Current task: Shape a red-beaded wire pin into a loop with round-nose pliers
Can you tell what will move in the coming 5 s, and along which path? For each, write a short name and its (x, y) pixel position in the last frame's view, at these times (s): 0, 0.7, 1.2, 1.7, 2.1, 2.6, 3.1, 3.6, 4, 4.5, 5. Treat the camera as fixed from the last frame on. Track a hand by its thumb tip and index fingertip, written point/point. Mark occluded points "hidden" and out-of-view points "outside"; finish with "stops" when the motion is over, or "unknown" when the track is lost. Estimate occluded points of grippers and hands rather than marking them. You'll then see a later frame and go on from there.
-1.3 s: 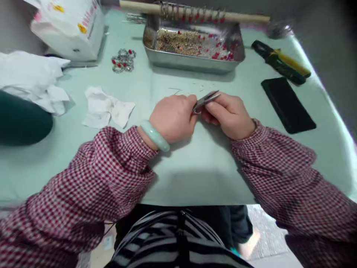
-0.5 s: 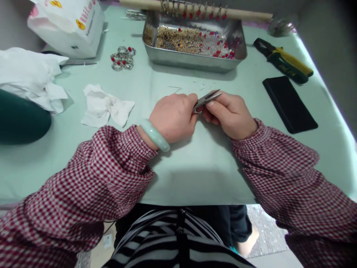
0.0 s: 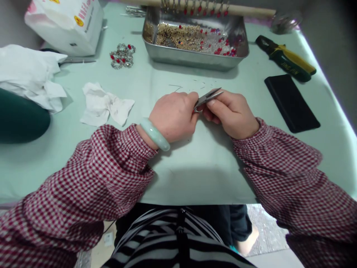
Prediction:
left hand: (196, 112)/(192, 108) (196, 112)/(192, 108) (196, 113)/(193, 109) (196, 112)/(194, 109) (196, 108)/(193, 109) (197, 110)/(197, 114) (196, 110)/(193, 108) (197, 109)/(194, 110) (199, 110)/(194, 114) stops
right hand: (206, 101)/(204, 114) (205, 100)/(206, 115) (205, 100)/(206, 115) (205, 100)/(206, 115) (209, 100)/(208, 111) (212, 103)/(206, 111) (207, 101)/(208, 105) (209, 99)/(206, 110) stops

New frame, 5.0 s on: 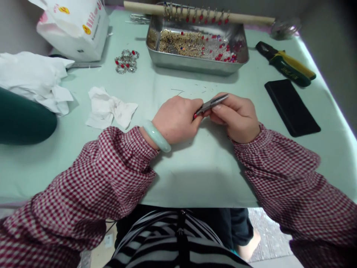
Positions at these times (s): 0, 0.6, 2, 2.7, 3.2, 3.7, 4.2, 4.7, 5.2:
round-nose pliers with red handles: (208, 105) (208, 107) (205, 103) (201, 98) (203, 101) (203, 103) (203, 100) (203, 104) (205, 107)
left hand: (203, 114)/(196, 119) (202, 115)/(197, 120) (196, 113)/(194, 116) (195, 107)/(191, 112) (198, 110)/(193, 114) (200, 111)/(196, 118) (197, 109)/(192, 114) (196, 112)/(191, 118) (200, 116)/(194, 121)
right hand: (213, 106)/(207, 114) (213, 108)/(206, 115) (209, 103)/(205, 111) (205, 99)/(204, 107) (210, 101)/(206, 110) (208, 102)/(205, 110) (209, 101)/(205, 108) (209, 104)/(208, 109) (210, 105)/(213, 114)

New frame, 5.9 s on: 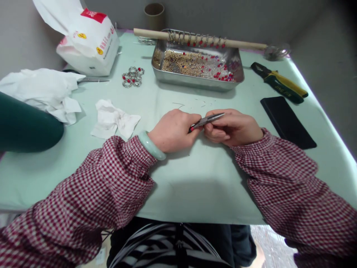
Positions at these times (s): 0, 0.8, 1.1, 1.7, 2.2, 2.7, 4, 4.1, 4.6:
left hand: (199, 128)/(193, 135) (198, 123)/(191, 129) (198, 124)/(192, 128) stops
right hand: (211, 123)/(210, 128) (206, 117)/(202, 121) (205, 118)/(201, 122) (206, 117)/(202, 124) (205, 118)/(200, 124) (204, 118)/(201, 126) stops

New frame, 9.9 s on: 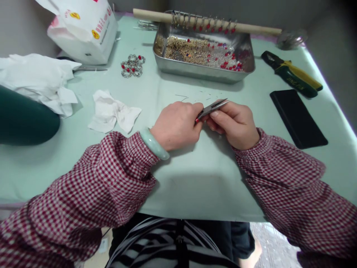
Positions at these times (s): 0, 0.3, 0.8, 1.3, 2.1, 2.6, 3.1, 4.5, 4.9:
right hand: (210, 113)/(207, 122) (210, 112)/(207, 121) (208, 112)/(207, 122) (208, 113)/(207, 122) (207, 113)/(205, 123) (208, 112)/(206, 122) (210, 110)/(208, 117) (213, 110)/(210, 115) (213, 110)/(210, 113)

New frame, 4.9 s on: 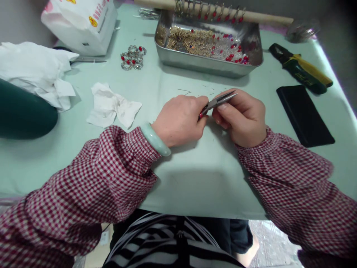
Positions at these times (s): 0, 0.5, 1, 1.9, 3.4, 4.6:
right hand: (217, 105)/(214, 108) (216, 106)/(213, 108) (215, 107)/(211, 111) (214, 107)/(211, 112) (213, 108)/(210, 113) (211, 107)/(212, 118)

